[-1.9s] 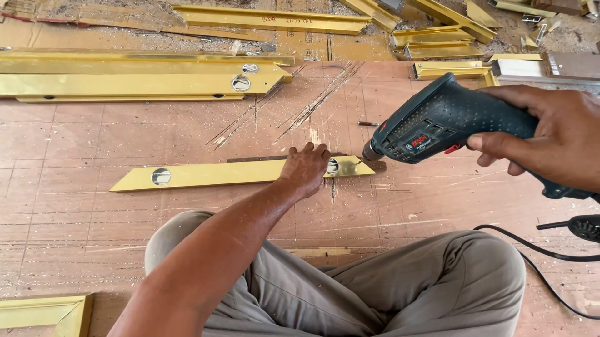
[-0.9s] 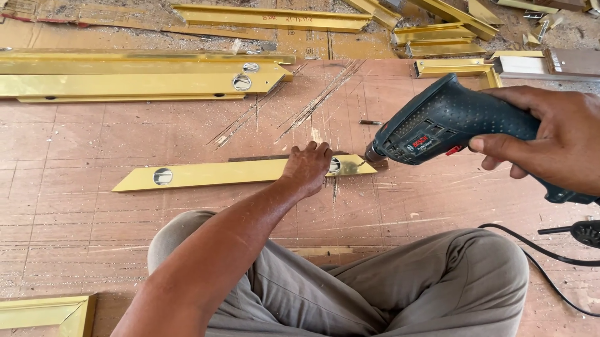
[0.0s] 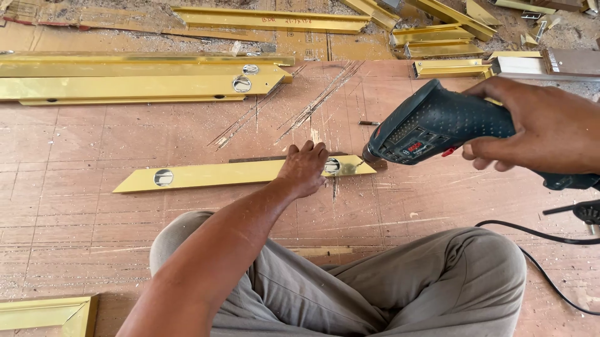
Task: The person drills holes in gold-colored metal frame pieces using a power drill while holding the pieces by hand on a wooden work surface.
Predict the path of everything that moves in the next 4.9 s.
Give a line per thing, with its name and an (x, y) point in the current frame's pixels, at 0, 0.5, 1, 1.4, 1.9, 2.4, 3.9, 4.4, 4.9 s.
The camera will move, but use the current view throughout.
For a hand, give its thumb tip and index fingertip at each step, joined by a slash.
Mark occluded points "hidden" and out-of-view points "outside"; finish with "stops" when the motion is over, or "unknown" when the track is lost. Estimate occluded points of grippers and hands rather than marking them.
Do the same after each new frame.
dark teal Bosch power drill: (455, 122) (447, 124) (445, 125) (443, 125) (445, 127) (445, 124) (507, 97) (490, 94) (468, 123)
gold mitered metal frame piece: (247, 172) (247, 173) (246, 173) (246, 173) (247, 172) (247, 173) (246, 172) (254, 170) (305, 42)
left hand: (321, 180)/(321, 157) (324, 185)/(323, 156) (324, 185)/(322, 155) (323, 184)/(321, 155) (324, 184)/(322, 154) (324, 184)/(322, 154) (323, 182)/(320, 153) (302, 169)/(306, 154) (294, 62)/(281, 51)
right hand: (463, 151)/(477, 108) (454, 154)/(467, 111) (450, 161)/(470, 114) (449, 160)/(470, 116) (451, 161)/(471, 116) (449, 161)/(473, 116) (512, 125)/(525, 88) (499, 109)/(506, 98) (493, 143)/(474, 138)

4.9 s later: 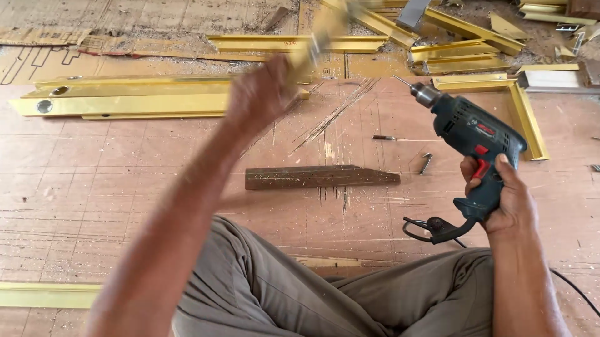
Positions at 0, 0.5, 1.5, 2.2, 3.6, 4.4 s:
dark teal Bosch power drill: (475, 136) (479, 140) (467, 125) (463, 116) (447, 116) (442, 118)
gold mitered metal frame piece: (302, 61) (272, 128) (264, 162) (265, 170) stops
left hand: (292, 79)/(281, 69) (226, 103)/(208, 104) (304, 176)/(302, 157) (306, 179)/(310, 158) (309, 183)/(313, 157) (306, 177)/(317, 160)
right hand: (502, 156)/(484, 152) (505, 162)/(486, 158) (481, 154)/(487, 142) (484, 134)/(490, 107) (459, 136)/(477, 109) (454, 145)/(476, 107)

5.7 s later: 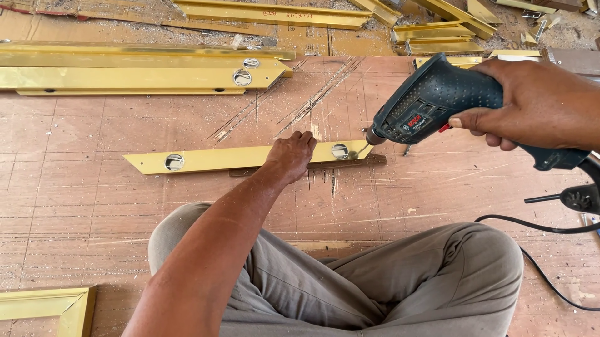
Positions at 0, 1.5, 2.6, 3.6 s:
dark teal Bosch power drill: (445, 98) (449, 102) (500, 70) (406, 104)
gold mitered metal frame piece: (254, 156) (255, 155) (254, 156) (265, 136)
left hand: (299, 169)/(306, 141) (298, 166)/(308, 141) (301, 172)/(305, 142) (283, 136)/(285, 122)
right hand: (458, 125)/(476, 91) (467, 125)/(480, 91) (537, 89)/(510, 98) (427, 134)/(414, 133)

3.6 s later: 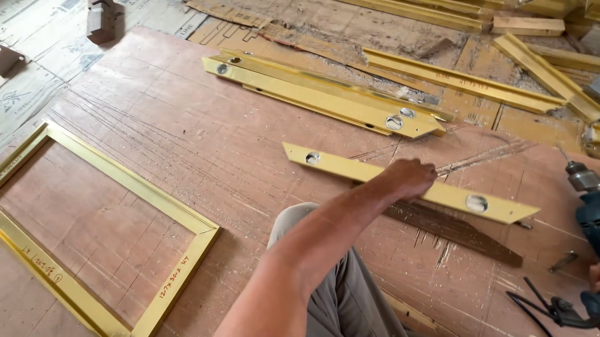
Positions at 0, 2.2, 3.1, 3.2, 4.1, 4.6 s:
dark teal Bosch power drill: (591, 213) hidden outside outside outside outside
gold mitered metal frame piece: (398, 183) (342, 91) stops
assembled rectangular gold frame: (98, 229) (103, 242) hidden hidden (244, 242) (244, 242)
dark brown tapered wooden block: (445, 227) (445, 227) (448, 232) (449, 229) (460, 221) (460, 221)
left hand: (414, 190)/(423, 178) (219, 254)/(205, 246) (428, 232)/(436, 208) (423, 242)/(432, 213) (451, 213)/(446, 193) (479, 92)/(480, 77)

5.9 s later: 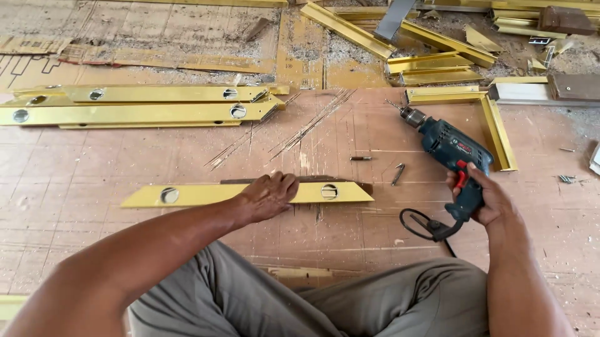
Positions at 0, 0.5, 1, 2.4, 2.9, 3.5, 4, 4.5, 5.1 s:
dark teal Bosch power drill: (456, 152) (475, 122) (460, 138) (436, 143) (434, 141) (437, 147) (432, 149) (425, 148) (422, 147)
gold mitered metal frame piece: (248, 194) (253, 192) (255, 190) stops
left hand: (290, 211)/(290, 182) (300, 200)/(301, 179) (304, 185)/(308, 177) (308, 187)/(315, 175) stops
right hand: (470, 166)/(457, 169) (483, 146)/(487, 137) (479, 161)/(491, 119) (451, 171)/(465, 120) (449, 169)/(465, 123) (446, 172)/(468, 129) (441, 181)/(461, 127) (436, 181)/(453, 122) (432, 181)/(450, 121)

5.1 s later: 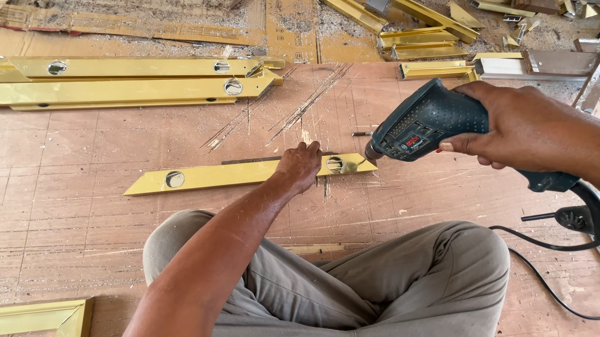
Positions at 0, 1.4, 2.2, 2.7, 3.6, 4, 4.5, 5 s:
dark teal Bosch power drill: (437, 119) (435, 121) (504, 107) (467, 101) (429, 126) (435, 132) (435, 132) (426, 131)
gold mitered metal frame piece: (253, 172) (253, 172) (254, 173) (269, 170) (246, 71) (245, 127) (251, 158) (249, 167)
left hand: (305, 165)/(307, 156) (303, 168)/(307, 155) (302, 171)/(306, 156) (299, 170)/(300, 157) outside (225, 101)/(208, 134) (241, 136)/(216, 147) (310, 186)/(304, 154)
right hand: (447, 152)/(460, 93) (447, 152)/(451, 103) (521, 125)/(536, 93) (499, 121)/(477, 121) (440, 136)/(454, 135) (379, 140)/(378, 132) (359, 150)/(363, 144) (447, 143)/(442, 157)

